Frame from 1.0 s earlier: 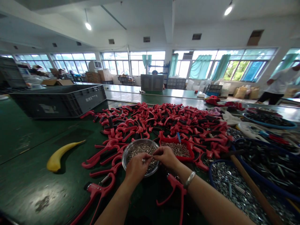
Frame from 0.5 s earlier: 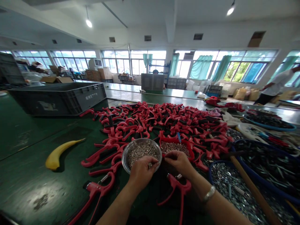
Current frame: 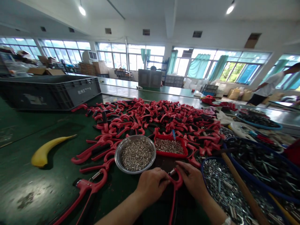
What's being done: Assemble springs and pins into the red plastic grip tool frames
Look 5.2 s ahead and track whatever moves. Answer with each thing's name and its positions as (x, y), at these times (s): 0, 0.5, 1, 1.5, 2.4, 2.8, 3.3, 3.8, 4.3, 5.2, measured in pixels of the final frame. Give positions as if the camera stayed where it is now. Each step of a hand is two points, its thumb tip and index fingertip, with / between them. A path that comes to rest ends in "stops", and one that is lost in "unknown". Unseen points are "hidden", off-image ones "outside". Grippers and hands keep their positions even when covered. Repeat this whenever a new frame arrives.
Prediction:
red hand grip tool with spring: (176, 182) (175, 183) (175, 184) (176, 187) (170, 183) (168, 182) stops
left hand: (169, 181)/(171, 180) (168, 179)/(170, 179) (168, 176)/(171, 176) (173, 173)/(168, 179) (162, 176)/(159, 181) (160, 181)/(160, 179) (157, 185)/(160, 183) (158, 184)/(160, 185) (158, 185)/(159, 187) (161, 184)/(163, 185)
right hand: (179, 167)/(176, 163) (180, 168)/(175, 167) (182, 171)/(174, 162) (172, 176)/(171, 179) (175, 180)/(173, 182) (175, 179)/(171, 173) (176, 181)/(173, 176) (177, 185)/(175, 182) (170, 193)/(167, 197) (173, 178)/(173, 181)

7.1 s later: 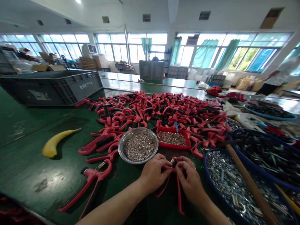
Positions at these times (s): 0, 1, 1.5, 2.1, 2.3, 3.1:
red hand grip tool with spring: (174, 171) (177, 175) (179, 174) (182, 174) (182, 175) (179, 174)
left hand: (172, 169)/(174, 167) (172, 179)/(174, 180) (171, 167)/(172, 168) (175, 169)/(190, 166) (180, 170)/(191, 169) (177, 170)/(176, 170)
right hand: (176, 167)/(175, 169) (194, 177)/(192, 180) (195, 180)/(192, 183) stops

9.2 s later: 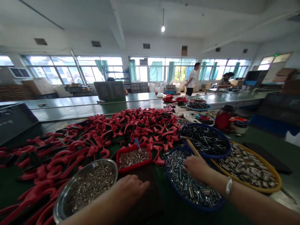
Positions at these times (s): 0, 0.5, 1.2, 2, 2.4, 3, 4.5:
red and black grip handle piece: (131, 161) (145, 178) (182, 170) (181, 164) (194, 175) (169, 181) (152, 208)
metal coil spring: hidden (184, 166) (205, 180) (209, 181) (210, 182) (183, 183) (155, 196)
left hand: (134, 194)/(148, 186) (149, 186)/(150, 180) (177, 171)/(176, 168) (181, 168)/(181, 163) (190, 178)/(191, 176) (180, 182)/(174, 186) (159, 211)/(159, 212)
right hand: (187, 169)/(186, 169) (185, 162)/(184, 165) (206, 178)/(203, 178) (212, 181)/(207, 179) (212, 182)/(208, 180) (184, 186)/(181, 181) (159, 194)/(151, 194)

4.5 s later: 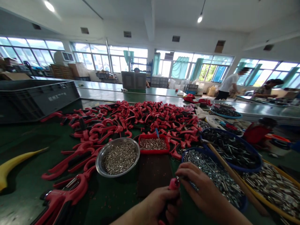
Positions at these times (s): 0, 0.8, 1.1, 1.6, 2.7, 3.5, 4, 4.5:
red and black grip handle piece: (172, 188) (163, 183) (164, 185) (165, 184) (156, 175) (152, 174) (144, 178) (148, 170)
metal coil spring: (178, 179) (165, 174) (166, 175) (167, 176) (157, 170) (155, 165) (149, 163) (151, 158)
left hand: (180, 192)/(178, 194) (162, 170)/(168, 183) (163, 173)/(168, 185) (165, 173)/(170, 186) (156, 166)/(161, 175) (152, 170)/(156, 185) (142, 186)/(150, 186) (152, 172)/(156, 174)
right hand: (183, 179)/(176, 176) (219, 180)/(212, 178) (219, 180)/(215, 184) (169, 183)/(165, 178) (216, 139)/(217, 137) (160, 179)/(156, 168) unknown

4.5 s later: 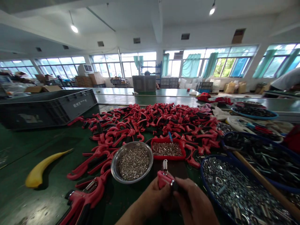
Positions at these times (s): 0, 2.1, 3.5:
red and black grip handle piece: (164, 180) (175, 197) (173, 183)
metal coil spring: (165, 166) hidden (186, 190)
adjustment screw with black knob: (173, 184) (180, 208) (176, 195)
left hand: (168, 184)/(172, 186) outside/(175, 209) (166, 146)/(165, 148)
right hand: (177, 195)/(172, 185) (188, 193)/(177, 183) (248, 199)/(244, 187)

